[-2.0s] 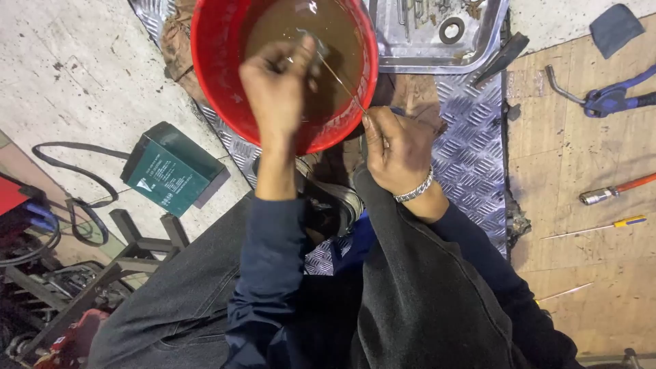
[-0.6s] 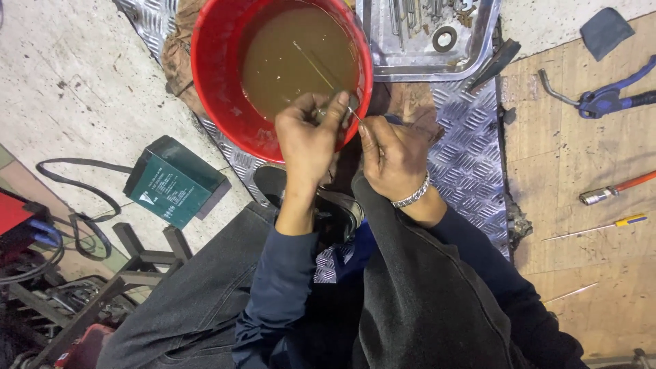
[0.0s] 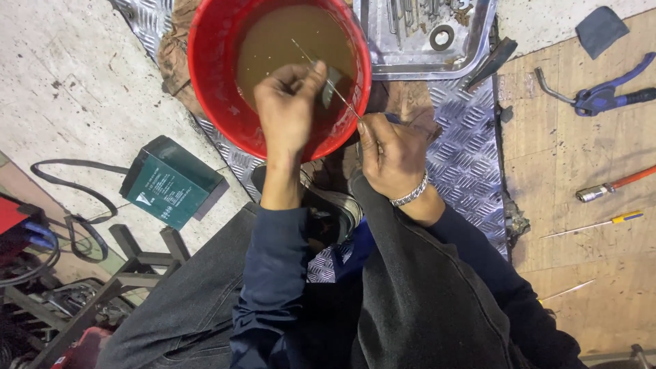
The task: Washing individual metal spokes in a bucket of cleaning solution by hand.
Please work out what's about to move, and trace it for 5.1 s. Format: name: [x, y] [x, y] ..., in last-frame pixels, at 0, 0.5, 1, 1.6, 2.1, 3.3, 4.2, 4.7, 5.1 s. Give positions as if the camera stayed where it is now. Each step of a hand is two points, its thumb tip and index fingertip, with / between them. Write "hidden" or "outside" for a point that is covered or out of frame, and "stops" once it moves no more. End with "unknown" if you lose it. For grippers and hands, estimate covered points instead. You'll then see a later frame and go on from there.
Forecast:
small folded piece of grey sandpaper: [327, 86] [324, 86] [346, 113] [319, 81] [313, 76] [333, 96] [321, 85] [346, 111] [351, 115]
left hand: [323, 65]/[325, 77] [324, 65]/[320, 81] [349, 97]/[340, 109] [316, 59]/[313, 77] [312, 54]/[311, 74] [332, 76]/[324, 100] [320, 65]/[315, 91] [352, 94]/[340, 107] [357, 100]/[347, 112]

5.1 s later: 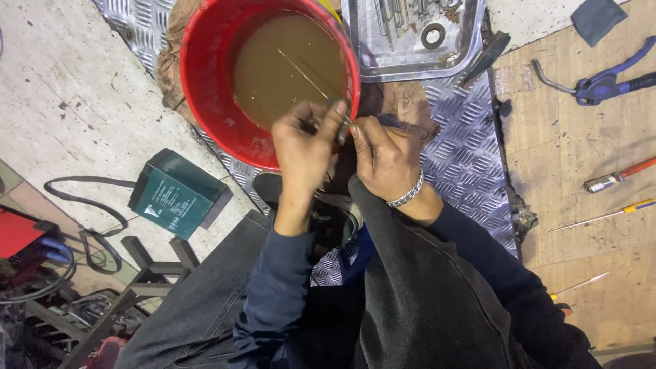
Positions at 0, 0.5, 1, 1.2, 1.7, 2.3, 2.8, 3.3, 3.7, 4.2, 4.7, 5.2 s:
thin metal spoke: [318, 89] [314, 89] [312, 87] [315, 88] [315, 85] [314, 90] [318, 100] [320, 89] [321, 79] [316, 96] [305, 91] [330, 74]
small folded piece of grey sandpaper: [340, 121] [339, 119] [334, 117] [302, 84] [331, 108] [317, 102] [313, 106] [272, 120] [285, 115] [282, 89] [302, 109] [314, 102]
left hand: [346, 106]/[337, 119] [339, 105]/[331, 118] [339, 98]/[331, 110] [299, 62]/[295, 79] [329, 89]/[323, 106] [317, 82]/[314, 100] [309, 87]/[309, 109] [258, 108]/[264, 126] [275, 100]/[276, 112] [288, 95]/[285, 87] [304, 100]/[300, 106] [320, 82]/[315, 89]
right hand: [355, 124]/[352, 133] [356, 122]/[348, 137] [357, 119]/[351, 135] [356, 118]/[349, 135] [356, 119]/[351, 133] [356, 125]/[352, 135] [351, 118]/[353, 124] [307, 90]/[316, 105] [358, 120]/[363, 112] [361, 113]/[362, 116] [359, 115]/[358, 113] [362, 122]/[360, 127]

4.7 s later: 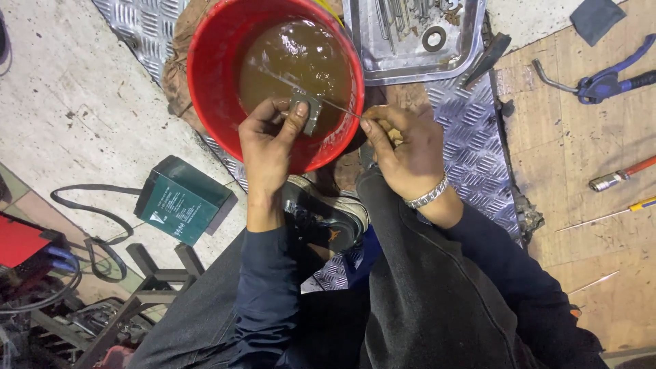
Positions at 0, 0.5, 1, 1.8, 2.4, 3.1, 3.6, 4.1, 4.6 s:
thin metal spoke: [311, 94] [334, 77] [319, 78] [317, 85] [322, 77] [314, 82] [313, 87] [314, 93] [312, 93]
small folded piece of grey sandpaper: [308, 112] [319, 105] [348, 122] [299, 79] [347, 116] [313, 88] [339, 117] [289, 87] [326, 113]
left hand: [310, 103]/[305, 109] [325, 85]/[320, 92] [357, 107]/[347, 118] [296, 60]/[299, 75] [353, 95]/[346, 111] [316, 65]/[313, 85] [347, 98]/[340, 114] [284, 67]/[285, 88] [333, 94]/[325, 103]
right hand: [364, 117]/[363, 115] [367, 123]/[365, 128] [360, 121]/[360, 135] [359, 127]/[364, 135] [362, 123]/[360, 133] [359, 124]/[367, 130] [361, 121]/[358, 126] [366, 125]/[366, 131] [365, 124]/[359, 140]

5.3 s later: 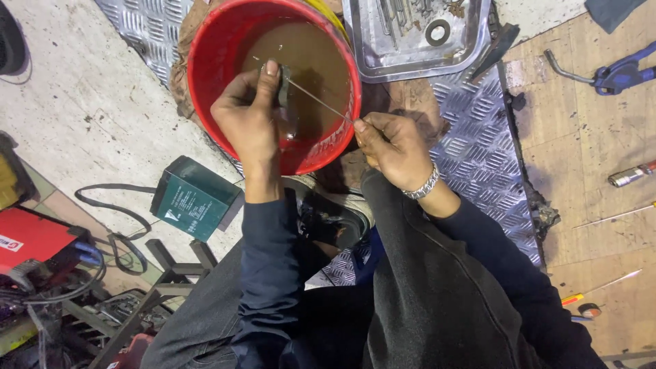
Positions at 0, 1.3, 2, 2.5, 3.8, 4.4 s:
small folded piece of grey sandpaper: [280, 85] [289, 97] [297, 104] [270, 93] [272, 96] [323, 122]
left hand: [276, 63]/[277, 78] [285, 75]/[285, 91] [292, 83]/[297, 103] [265, 70]/[277, 94] [266, 75]/[275, 97] [327, 99]/[324, 120]

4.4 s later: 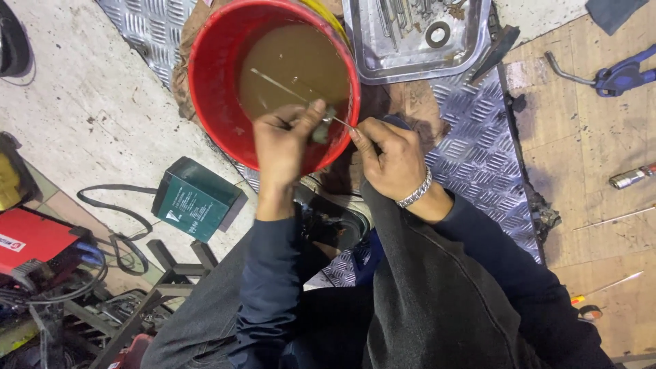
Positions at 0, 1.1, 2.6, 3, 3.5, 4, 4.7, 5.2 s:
thin metal spoke: [302, 98] [303, 99] [311, 97] [314, 86] [322, 87] [322, 96] [319, 108] [318, 109]
small folded piece of grey sandpaper: [323, 123] [290, 103] [287, 88] [266, 100] [322, 101] [325, 110] [309, 114] [324, 129]
left hand: [327, 99]/[324, 120] [287, 81]/[291, 101] [291, 71]/[276, 79] [281, 94]/[270, 91] [333, 90]/[318, 89] [335, 93]/[326, 104] [318, 97]/[311, 117] [343, 119]/[327, 141]
right hand: [354, 128]/[355, 144] [353, 128]/[353, 142] [352, 128]/[365, 149] [360, 121]/[355, 135] [365, 132]/[359, 137] [368, 135]/[360, 134] [361, 134]/[356, 139] [360, 132]/[354, 141]

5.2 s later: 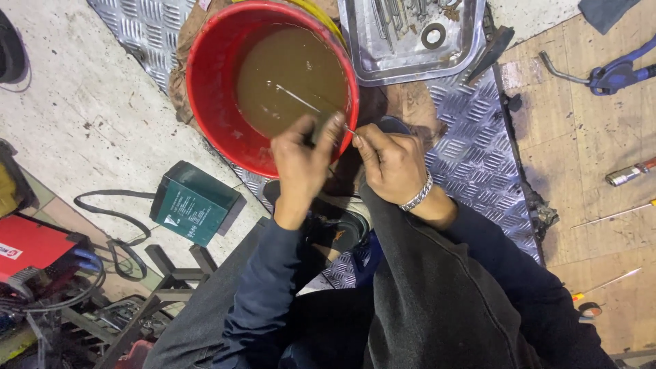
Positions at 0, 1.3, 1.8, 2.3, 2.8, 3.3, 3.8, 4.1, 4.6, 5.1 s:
small folded piece of grey sandpaper: [324, 131] [311, 128] [324, 138] [299, 122] [326, 139] [286, 118] [307, 123] [288, 114] [318, 125] [299, 119]
left hand: [343, 121]/[327, 143] [333, 114]/[315, 126] [347, 124]/[330, 138] [319, 109]/[304, 126] [346, 128]/[330, 139] [304, 103]/[290, 118] [328, 111]/[311, 127] [309, 96]/[295, 117] [337, 116]/[319, 136] [322, 105]/[308, 120]

